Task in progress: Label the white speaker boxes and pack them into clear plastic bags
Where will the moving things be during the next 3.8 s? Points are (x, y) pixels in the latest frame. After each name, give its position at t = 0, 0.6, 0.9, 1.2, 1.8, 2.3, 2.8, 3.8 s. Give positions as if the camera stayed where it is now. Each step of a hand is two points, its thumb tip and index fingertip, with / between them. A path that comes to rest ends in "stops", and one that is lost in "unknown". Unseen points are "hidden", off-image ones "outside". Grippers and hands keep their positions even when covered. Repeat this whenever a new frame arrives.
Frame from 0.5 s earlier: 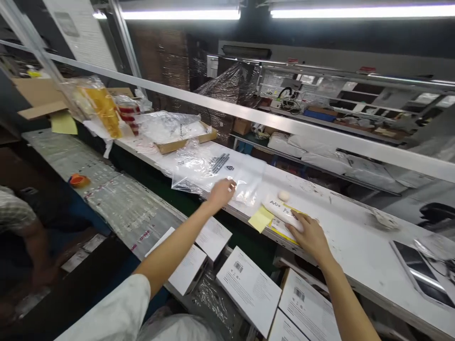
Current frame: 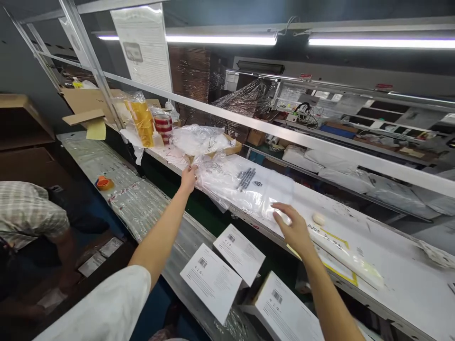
clear plastic bag: (222, 180) (170, 237) (183, 227) (187, 253) outside outside outside outside
left hand: (197, 165)/(197, 168) (165, 188)/(175, 193) (160, 213)/(165, 205) (174, 217)/(177, 215) (189, 284)/(195, 273) (198, 295)/(198, 282) (214, 294)/(207, 293) (203, 258)/(186, 261)
right hand: (274, 212)/(269, 207) (163, 203)/(160, 175) (187, 201)/(192, 207) (211, 222)/(214, 230) outside outside outside (232, 278)/(234, 306)

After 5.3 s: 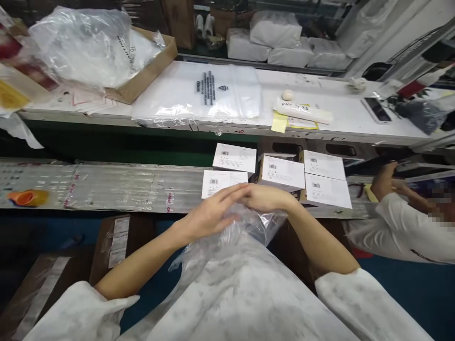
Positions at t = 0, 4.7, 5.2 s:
white speaker box: (225, 185) (134, 173) (64, 168)
clear plastic bag: (231, 237) (135, 169) (52, 168)
right hand: (238, 202)/(244, 212) (147, 153)/(144, 148) (88, 158)/(80, 153)

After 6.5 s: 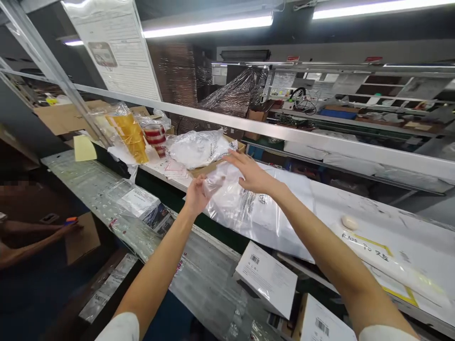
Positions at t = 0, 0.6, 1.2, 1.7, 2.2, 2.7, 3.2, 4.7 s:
white speaker box: (265, 278) (265, 278) (265, 278) (265, 278) (265, 278) (267, 272) (219, 281) hidden
clear plastic bag: (249, 208) (247, 280) outside outside outside (254, 319) (208, 328) hidden
left hand: (207, 180)/(203, 184) (195, 277)/(196, 266) (194, 284)/(190, 275) (211, 294)/(211, 289) (214, 274)/(217, 281) (252, 242)/(248, 238) (214, 247)/(207, 248) unknown
right hand: (239, 181)/(220, 167) (264, 294)/(277, 302) outside outside (312, 335)/outside (286, 312)/(280, 318) (253, 315)/(248, 326) unknown

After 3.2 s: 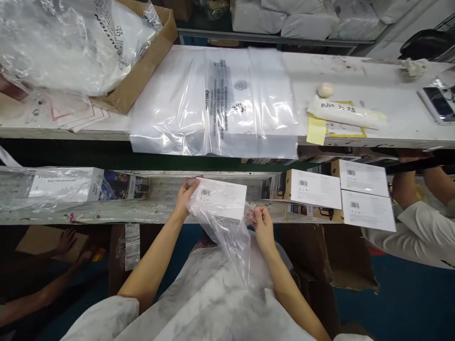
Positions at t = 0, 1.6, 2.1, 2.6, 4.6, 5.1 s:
white speaker box: (220, 201) hidden hidden (218, 224) (129, 192) (57, 184)
clear plastic bag: (227, 232) hidden hidden (219, 238) (135, 196) (53, 187)

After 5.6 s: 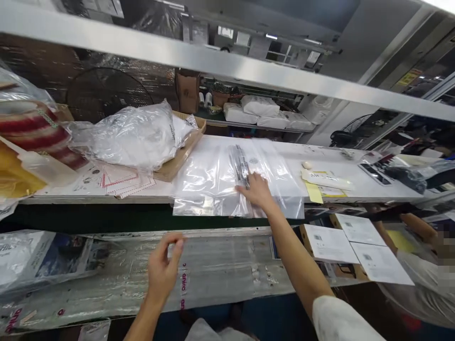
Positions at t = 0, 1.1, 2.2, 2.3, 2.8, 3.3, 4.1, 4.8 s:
white speaker box: (330, 244) (330, 244) (330, 244) (330, 244) (330, 244) (330, 244) (330, 244) (303, 253)
clear plastic bag: (238, 178) (270, 213) (331, 314) (345, 326) outside (322, 311) (334, 331) (322, 328)
left hand: (180, 239)/(184, 240) (275, 215)/(264, 210) unknown
right hand: (237, 186)/(244, 173) (280, 180)/(265, 177) (339, 270)/(335, 268) (352, 277)/(347, 271) (389, 273)/(380, 276) (406, 250)/(403, 259) (443, 257)/(430, 269) (393, 284)/(389, 302)

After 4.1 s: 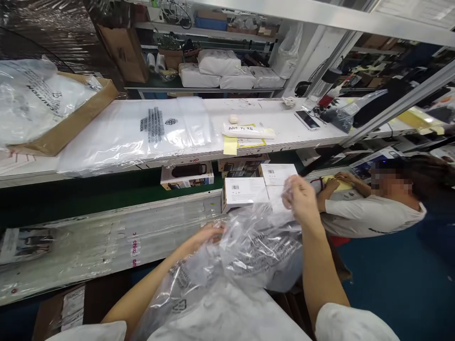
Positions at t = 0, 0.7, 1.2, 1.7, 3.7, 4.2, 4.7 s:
white speaker box: (245, 191) (215, 203) (196, 215) (196, 215) hidden hidden (192, 233)
clear plastic bag: (238, 256) (222, 255) (219, 266) (215, 285) hidden hidden (200, 254)
right hand: (289, 179)/(288, 192) (244, 209)/(243, 224) (213, 203)/(217, 216) (270, 277)/(282, 268) unknown

